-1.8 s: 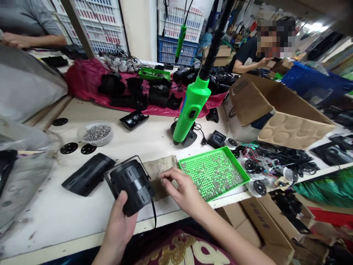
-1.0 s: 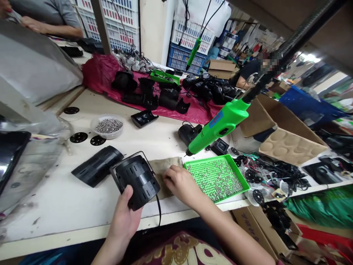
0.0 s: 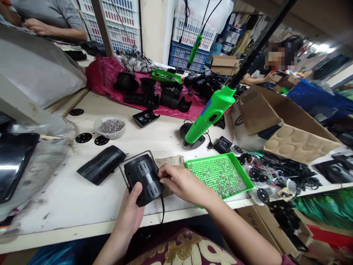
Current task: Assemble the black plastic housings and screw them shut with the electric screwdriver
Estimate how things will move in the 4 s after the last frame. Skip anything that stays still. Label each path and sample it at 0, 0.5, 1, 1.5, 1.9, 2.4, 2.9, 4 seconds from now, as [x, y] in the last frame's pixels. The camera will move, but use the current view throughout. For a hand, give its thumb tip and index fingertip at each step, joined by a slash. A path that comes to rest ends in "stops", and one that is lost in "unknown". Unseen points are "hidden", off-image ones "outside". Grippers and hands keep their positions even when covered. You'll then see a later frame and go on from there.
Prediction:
black housing body with power cord: [143, 180] [139, 182] [137, 184] [142, 182] [143, 181] [141, 180] [140, 181] [135, 178]
green electric screwdriver: [211, 116] [211, 116] [207, 126] [277, 175] [256, 182] [207, 154] [268, 162] [206, 136]
left hand: [139, 179]/[142, 171] [131, 177]/[138, 167] [126, 183]/[136, 168] [138, 179]/[141, 173] [141, 177]/[143, 173] [141, 177]/[138, 169] [132, 180]/[139, 172] [121, 179]/[146, 173]
right hand: [163, 180]/[160, 180] [206, 151]/[204, 141] [213, 132]/[190, 123] [241, 195]/[210, 153] [219, 210]/[198, 158] [192, 182]/[175, 157] [258, 179]/[223, 140] [182, 165]/[181, 159]

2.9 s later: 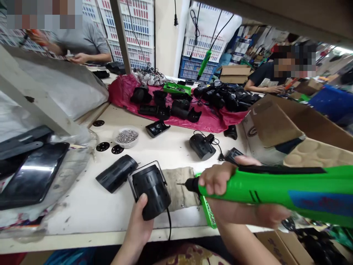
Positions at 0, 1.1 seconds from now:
green electric screwdriver: [287, 191] [216, 149]
left hand: [143, 191]/[149, 182] [134, 189]/[157, 184]
right hand: [276, 209]/[236, 161] [193, 178]/[191, 171]

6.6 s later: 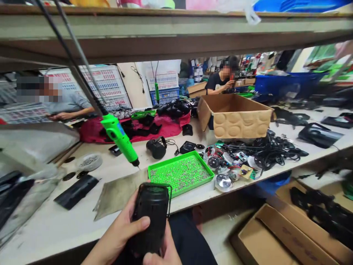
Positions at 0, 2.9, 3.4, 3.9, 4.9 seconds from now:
black housing body with power cord: [151, 219] hidden [110, 173] [117, 199] [112, 201]
green electric screwdriver: [120, 138] [178, 153] [163, 164] [169, 152] [163, 151]
right hand: [139, 260]/[146, 212] [100, 147]/[113, 139] [97, 148]/[110, 138] [103, 148]/[110, 139] [107, 150]/[110, 146]

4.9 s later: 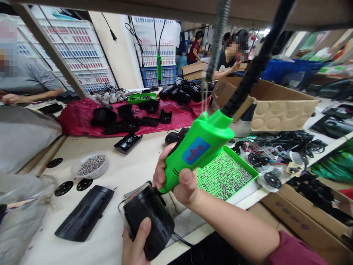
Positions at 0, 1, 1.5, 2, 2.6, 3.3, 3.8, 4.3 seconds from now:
black housing body with power cord: [149, 222] [153, 226] [154, 220] [152, 220] [143, 213] [148, 215] [146, 213] [146, 216]
green electric screwdriver: [196, 149] hidden [181, 186] [179, 177] [200, 200] [210, 181] [185, 261] hidden
left hand: [146, 212]/[136, 202] [154, 210]/[137, 194] [151, 207]/[139, 195] [153, 207]/[141, 195] [138, 204]/[140, 195] [146, 204]/[138, 194] [148, 204]/[140, 194] [141, 211]/[140, 197]

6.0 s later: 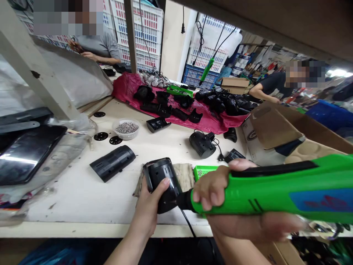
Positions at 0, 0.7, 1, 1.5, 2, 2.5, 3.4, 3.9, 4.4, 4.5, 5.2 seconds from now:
black housing body with power cord: [163, 185] [164, 185] [164, 184] [167, 184] [156, 200] [157, 197] [156, 195] [159, 195] [158, 194] [158, 195] [169, 188]
green electric screwdriver: [284, 191] [294, 194] [298, 196] [305, 198] [263, 159] outside [336, 172] [256, 157] [294, 163] [285, 161] [239, 129]
left hand: [167, 174]/[157, 167] [170, 173]/[160, 167] [170, 173]/[161, 167] [168, 186]/[159, 166] [147, 190]/[149, 178] [157, 190]/[151, 172] [156, 185]/[152, 175] [165, 187]/[151, 171] [159, 183]/[150, 172] [161, 182]/[151, 170] [147, 179]/[161, 169]

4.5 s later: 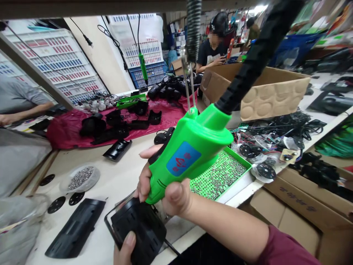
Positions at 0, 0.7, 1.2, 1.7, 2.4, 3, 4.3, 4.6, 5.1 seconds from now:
black housing body with power cord: [138, 231] [143, 220] [146, 226] [138, 229] [132, 230] [133, 226] [137, 219] [137, 216] [138, 215]
curved black housing cover: hidden [147, 215] [151, 216] [147, 217] [136, 174] [137, 169] stops
green electric screwdriver: [186, 155] [150, 123] stops
left hand: [129, 222]/[125, 207] [110, 231]/[130, 203] [121, 219]/[138, 202] [114, 218]/[139, 201] [121, 217]/[131, 210] [121, 217]/[134, 198] [119, 235]/[105, 226] [143, 247]/[138, 236] [142, 246]/[144, 237]
right hand: [168, 194]/[142, 156] [167, 172]/[169, 143] [140, 242]/[140, 191] [126, 231]/[139, 191] [124, 178]/[131, 171] [128, 168]/[141, 152] [153, 230]/[148, 204] [153, 223]/[147, 207] [149, 205]/[145, 209]

